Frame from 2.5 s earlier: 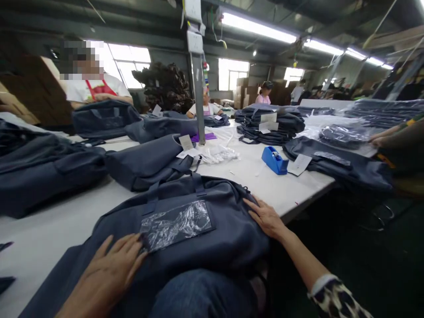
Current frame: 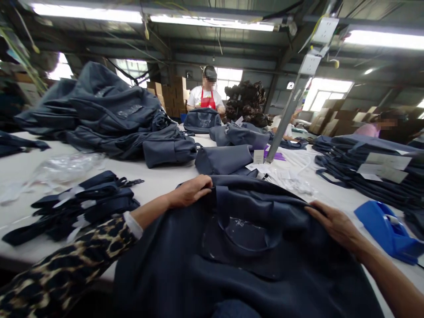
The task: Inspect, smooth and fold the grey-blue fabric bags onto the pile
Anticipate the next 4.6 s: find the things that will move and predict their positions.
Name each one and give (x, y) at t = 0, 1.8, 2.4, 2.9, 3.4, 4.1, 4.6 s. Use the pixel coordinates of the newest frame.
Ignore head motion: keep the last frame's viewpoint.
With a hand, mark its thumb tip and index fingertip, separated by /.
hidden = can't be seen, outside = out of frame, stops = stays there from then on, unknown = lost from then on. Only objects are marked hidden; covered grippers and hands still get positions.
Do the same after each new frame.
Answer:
grey-blue fabric bag with handles and plastic-covered patch: (240, 252) (248, 280) (253, 278) (245, 258) (234, 247) (230, 257) (229, 252)
left hand: (211, 191)/(210, 191) outside outside (192, 241)/(196, 245) (210, 206)/(212, 208) (209, 199)/(200, 206) (208, 199)/(206, 193)

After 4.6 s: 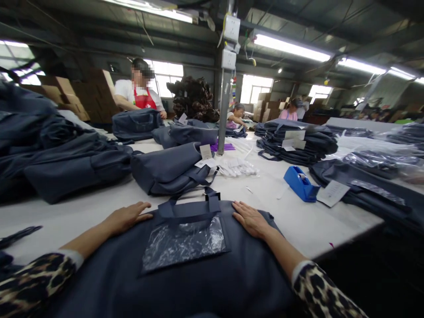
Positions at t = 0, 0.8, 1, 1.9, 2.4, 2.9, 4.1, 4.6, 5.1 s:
grey-blue fabric bag with handles and plastic-covered patch: (185, 261) (193, 248) (179, 243) (142, 257) (134, 263) (133, 254) (103, 279) (75, 300) (112, 276)
left hand: (153, 213)/(153, 207) (119, 206)/(126, 213) (106, 217)/(109, 228) (94, 225)/(101, 218) (101, 239)/(101, 238) (104, 218)/(108, 228) (99, 222)/(91, 246) (88, 229)/(75, 241) (91, 219)/(84, 229)

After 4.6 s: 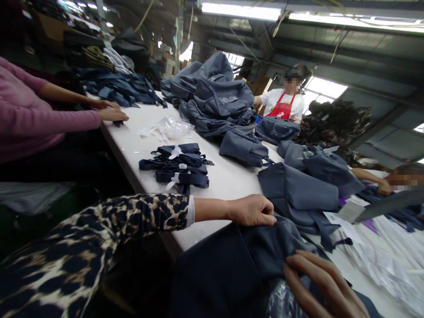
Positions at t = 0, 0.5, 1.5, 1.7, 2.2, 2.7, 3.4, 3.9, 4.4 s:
grey-blue fabric bag with handles and plastic-covered patch: (265, 281) (270, 278) (266, 266) (263, 264) (259, 258) (254, 256) (262, 258) (262, 263) (257, 261)
left hand: (276, 223)/(267, 223) (269, 210)/(261, 211) (256, 204)/(253, 205) (263, 213)/(253, 215) (262, 211)/(244, 213) (257, 218)/(253, 213) (256, 214)/(250, 208) (250, 205)/(245, 206) (233, 222)/(239, 207)
right hand: (299, 286)/(282, 270) (291, 235)/(288, 229) (267, 219)/(268, 215) (264, 220)/(263, 220) (271, 235)/(265, 227) (271, 235)/(263, 224) (269, 224)/(269, 222) (252, 215)/(260, 215) (248, 211)/(249, 212)

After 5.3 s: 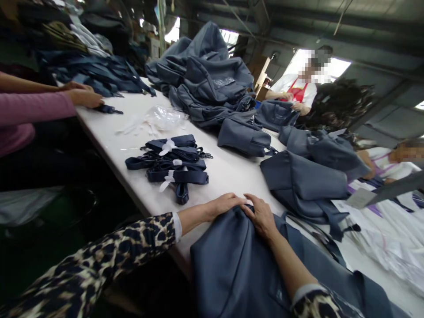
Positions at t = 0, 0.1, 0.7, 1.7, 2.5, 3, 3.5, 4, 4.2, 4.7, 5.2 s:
grey-blue fabric bag with handles and plastic-covered patch: (272, 274) (280, 280) (302, 297) hidden outside outside outside outside outside outside outside
left hand: (245, 207)/(242, 205) (250, 216)/(243, 206) (266, 216)/(257, 216) unknown

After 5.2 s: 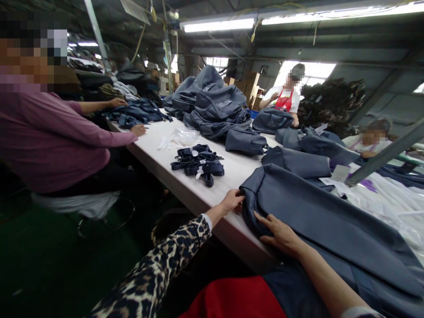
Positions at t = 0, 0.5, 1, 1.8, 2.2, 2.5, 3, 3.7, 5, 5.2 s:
grey-blue fabric bag with handles and plastic-covered patch: (328, 231) (323, 226) (326, 228) (325, 225) (329, 230) (320, 228) (294, 215) (301, 223) (325, 200) (319, 196)
left hand: (249, 198)/(247, 198) (250, 204)/(248, 200) (249, 200)/(248, 199) (254, 204)/(250, 199) (247, 192)/(247, 198) (246, 194)/(246, 198) (241, 188)/(234, 178) (265, 230)/(277, 227) (325, 177)/(337, 171) (328, 168)/(336, 166)
right hand: (263, 235)/(254, 213) (263, 204)/(264, 202) (266, 203)/(266, 200) (261, 204)/(261, 201) (255, 221)/(252, 203) (251, 225)/(248, 206) (324, 248)/(326, 230) (346, 287)/(336, 265) (407, 310)/(418, 288) (373, 260)/(357, 244)

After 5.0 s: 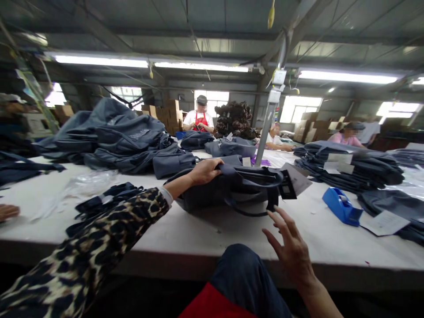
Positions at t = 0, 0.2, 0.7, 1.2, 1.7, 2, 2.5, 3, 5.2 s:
grey-blue fabric bag with handles and plastic-covered patch: (225, 187) (222, 187) (217, 185) (214, 186) (211, 191) (209, 202) (211, 203) (219, 209) (225, 214)
left hand: (219, 172)/(224, 166) (217, 166)/(221, 163) (213, 163)/(216, 161) (211, 164)/(213, 162) (212, 159)/(213, 158) (210, 163)/(210, 163) (215, 168)/(215, 166) (220, 177)/(226, 173) unknown
right hand: (268, 228)/(267, 213) (257, 210)/(251, 205) (231, 182)/(232, 182) (234, 182)/(236, 180) (237, 198)/(240, 198) (238, 199)/(239, 198) (246, 209)/(245, 210) (282, 161)/(283, 165) (257, 205)/(252, 195)

